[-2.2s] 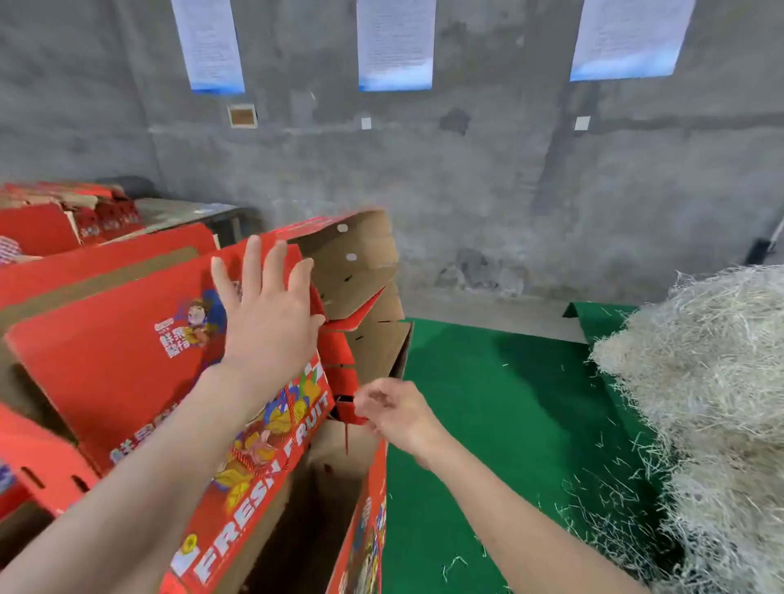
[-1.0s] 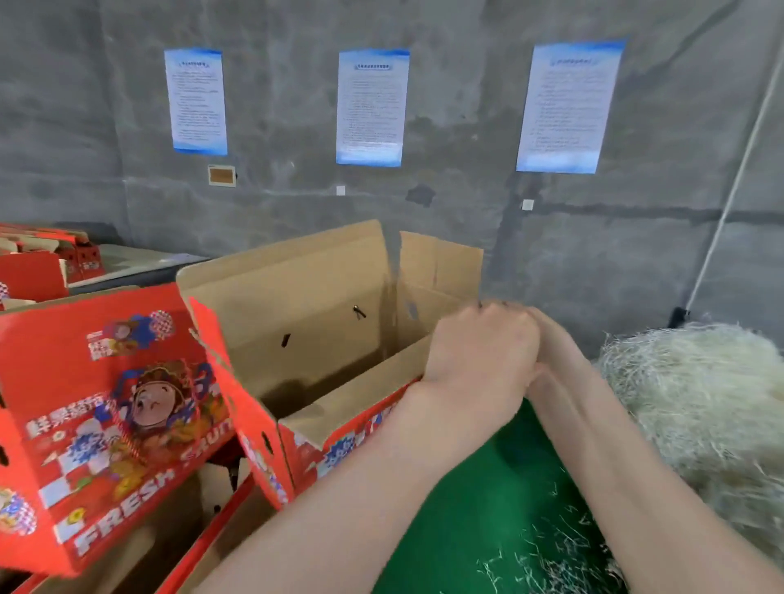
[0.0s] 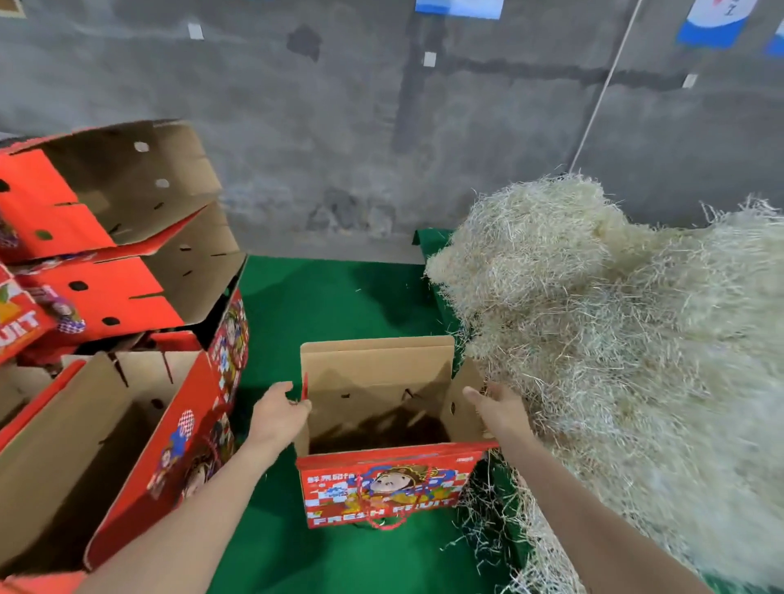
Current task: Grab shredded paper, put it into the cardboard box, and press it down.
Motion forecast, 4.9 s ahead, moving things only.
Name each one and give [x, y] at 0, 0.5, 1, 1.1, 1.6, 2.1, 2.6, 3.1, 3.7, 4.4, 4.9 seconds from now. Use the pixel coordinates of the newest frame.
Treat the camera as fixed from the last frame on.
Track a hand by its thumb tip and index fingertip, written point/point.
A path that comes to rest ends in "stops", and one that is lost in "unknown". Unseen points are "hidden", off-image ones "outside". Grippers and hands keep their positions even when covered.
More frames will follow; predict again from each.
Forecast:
red cardboard fruit box: [386, 441] [369, 486] [367, 474] [387, 474] stops
clump of shredded paper: hidden hidden hidden hidden [592, 365] [593, 340] [575, 314] [571, 297] [567, 372] [570, 298] [553, 327]
left hand: [306, 404]/[289, 384] [272, 450]/[286, 420] [303, 422]/[288, 369] [346, 410]/[339, 361] [598, 401]/[559, 325] [594, 371]/[551, 336] [560, 300]/[572, 299] [560, 271]/[564, 278] [563, 390]/[545, 363] [567, 310]/[559, 290] [561, 306]/[580, 302]
right hand: [463, 389]/[489, 385] [494, 436]/[492, 423] [487, 428]/[480, 401] [518, 406]/[520, 382] [610, 406]/[618, 384] [650, 344]/[641, 326] [604, 377]/[614, 289] [589, 360]/[614, 277] [626, 366]/[610, 332] [590, 347]/[629, 279] [580, 365]/[578, 373]

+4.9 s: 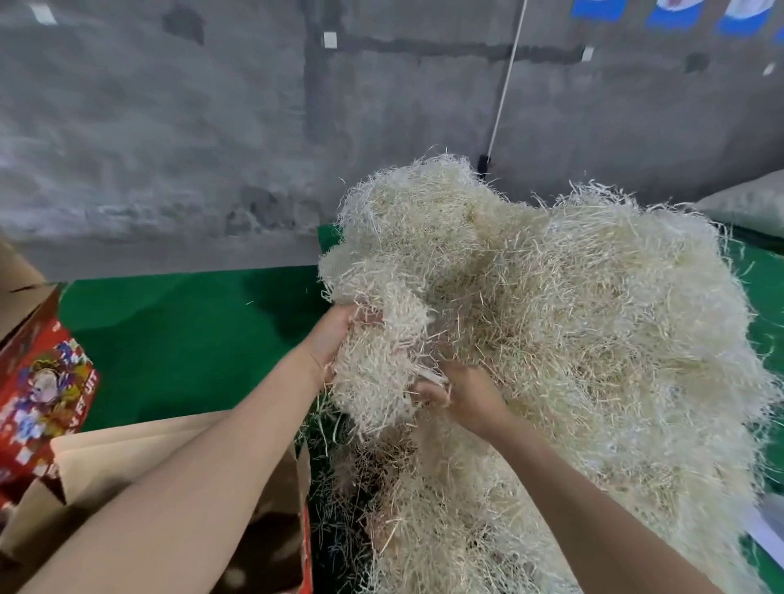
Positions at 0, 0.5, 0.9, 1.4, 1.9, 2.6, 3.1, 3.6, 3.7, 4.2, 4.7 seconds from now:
clump of shredded paper: [380, 343] [353, 318] [344, 191] [313, 252] [103, 456] [174, 494] [149, 547] [160, 526] [163, 529] [173, 535] [173, 532]
left hand: [381, 319]/[397, 312] [373, 338]/[376, 337] [384, 211]/[349, 185] [332, 254]/[339, 251] [21, 467]/[96, 449] [81, 532]/[108, 468] [131, 509]/[134, 491] [108, 501]/[115, 482] [110, 505]/[97, 485] [110, 501]/[112, 472] [132, 493]/[131, 466]
right hand: [412, 384]/[425, 388] [460, 375]/[455, 345] [494, 413]/[476, 383] [385, 325]/[377, 263] [136, 469]/[138, 449] [270, 477]/[277, 433] [173, 503]/[176, 499] [223, 502]/[215, 492] [225, 494]/[233, 484] [236, 492]/[240, 469] [245, 483]/[231, 481]

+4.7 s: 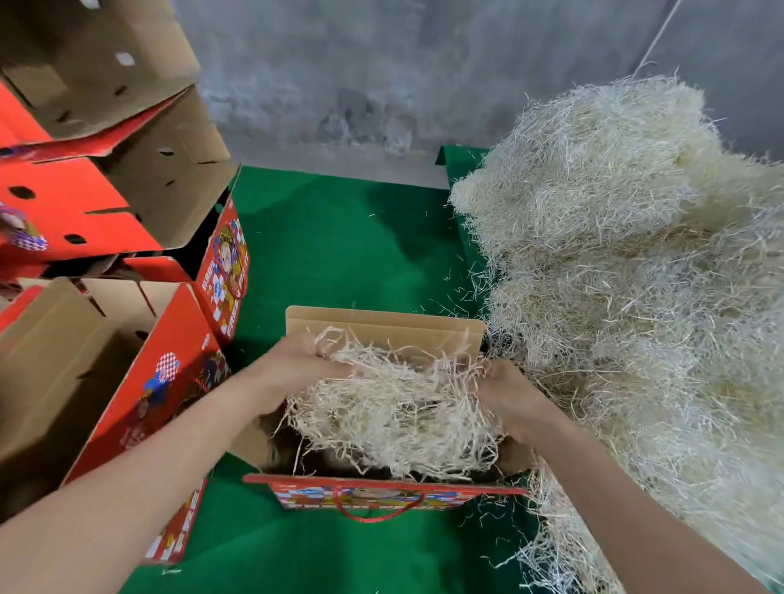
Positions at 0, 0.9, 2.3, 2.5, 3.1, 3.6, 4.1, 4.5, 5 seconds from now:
clump of shredded paper: [394, 410] [392, 412] [383, 439] [379, 448] [373, 446] [368, 454] [371, 456] [368, 462] [366, 463]
left hand: [362, 370]/[343, 345] [369, 395]/[365, 383] [329, 414]/[334, 426] [317, 422]/[323, 420] [321, 473]/[331, 465] [318, 455]/[328, 433] [323, 468]/[325, 461] unknown
right hand: [458, 386]/[451, 381] [449, 401]/[448, 387] [421, 418]/[419, 417] [425, 434]/[428, 436] [418, 466]/[412, 463] [413, 464]/[403, 444] [376, 449]/[339, 445] [389, 451]/[371, 447] [422, 456]/[420, 452]

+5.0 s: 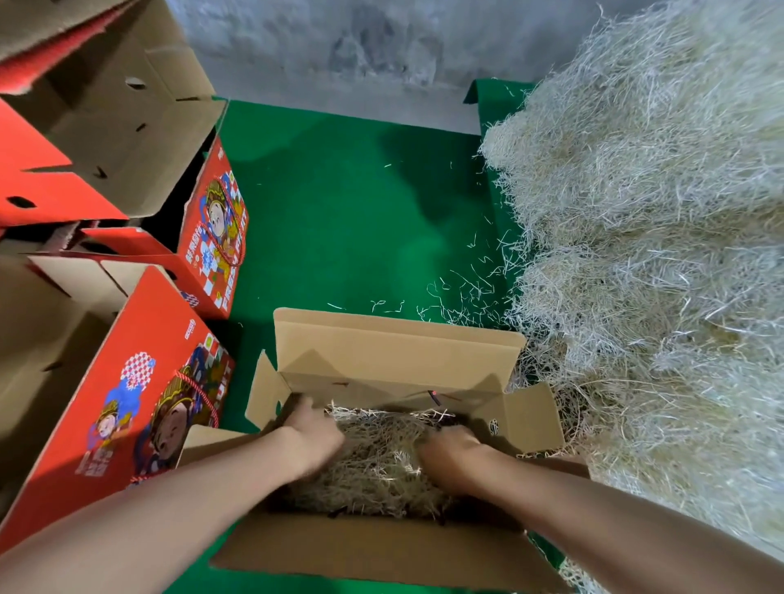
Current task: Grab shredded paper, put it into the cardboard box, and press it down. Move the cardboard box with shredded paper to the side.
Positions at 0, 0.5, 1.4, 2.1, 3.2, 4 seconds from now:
red cardboard fruit box: [390, 451] [390, 451] [395, 438] [410, 372] [485, 201] [487, 172]
clump of shredded paper: [374, 465] [378, 465] [410, 477] [399, 378] hidden hidden
left hand: [310, 438]/[320, 433] [342, 456]/[343, 450] [410, 450]/[412, 429] [376, 385]/[341, 300] [459, 201]/[468, 194] [398, 175]/[409, 172]
right hand: [437, 461]/[433, 453] [419, 465]/[413, 450] [475, 353]/[460, 315] [461, 401]/[480, 318] [470, 222]/[485, 178] [461, 175]/[474, 142]

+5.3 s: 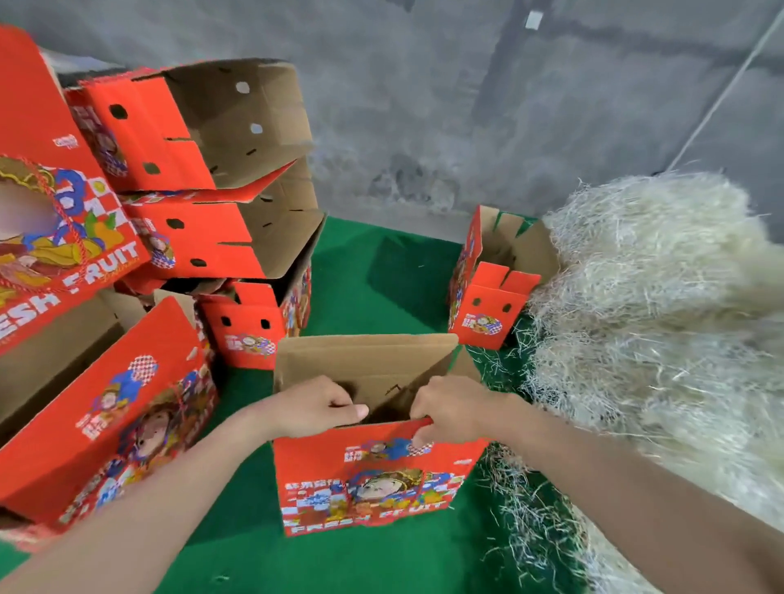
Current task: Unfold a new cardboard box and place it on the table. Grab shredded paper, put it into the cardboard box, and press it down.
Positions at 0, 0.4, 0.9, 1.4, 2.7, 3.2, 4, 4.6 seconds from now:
red cardboard fruit box: [377, 441] [413, 471] [422, 478] [419, 515] [442, 521] stops
clump of shredded paper: hidden hidden hidden hidden [750, 375] [673, 410] [635, 392] [670, 396]
left hand: [369, 407]/[330, 427] [428, 463]/[427, 471] [433, 505]/[442, 515] [464, 564]/[481, 536] [778, 435]/[698, 388] [667, 403]/[650, 370] [635, 350]/[643, 351] [705, 387]/[650, 371]
right hand: [408, 439]/[431, 427] [453, 453]/[468, 460] [486, 394]/[493, 389] [509, 435]/[517, 440] outside [751, 406]/[743, 397] [706, 477]/[707, 456] [735, 445]/[725, 429]

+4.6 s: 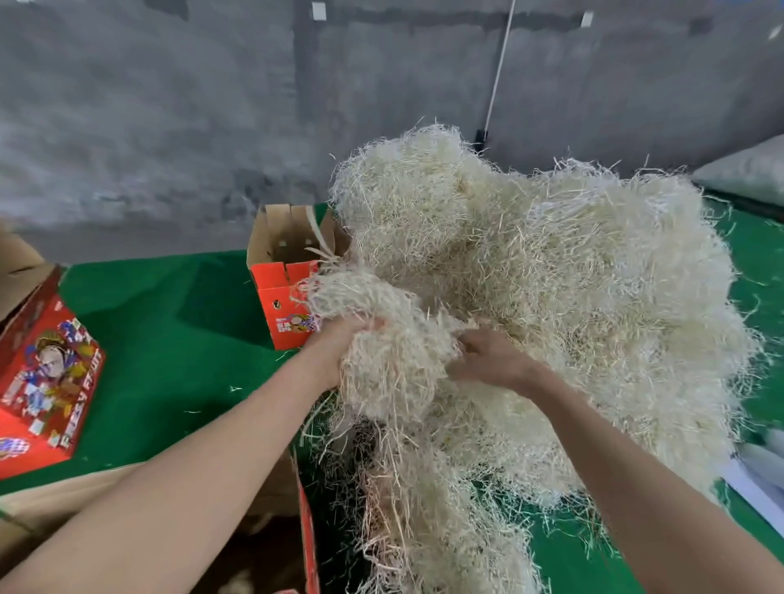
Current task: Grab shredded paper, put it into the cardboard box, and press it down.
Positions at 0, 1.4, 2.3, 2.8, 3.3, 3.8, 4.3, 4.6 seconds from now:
clump of shredded paper: [386, 343] [365, 253] [102, 381] [140, 492] [110, 533] [145, 503] [141, 536] [154, 510]
left hand: [392, 327]/[372, 325] [384, 251]/[391, 260] [109, 378]/[104, 398] outside/[65, 434] [101, 532]/[96, 480] [41, 527]/[70, 461] [125, 493]/[112, 444] [82, 503]/[59, 442]
right hand: [444, 367]/[445, 354] [380, 388]/[382, 388] [145, 409]/[140, 379] [193, 489]/[179, 465] [96, 528]/[117, 502] [266, 445]/[257, 434] [189, 516]/[169, 493] [267, 457]/[252, 441]

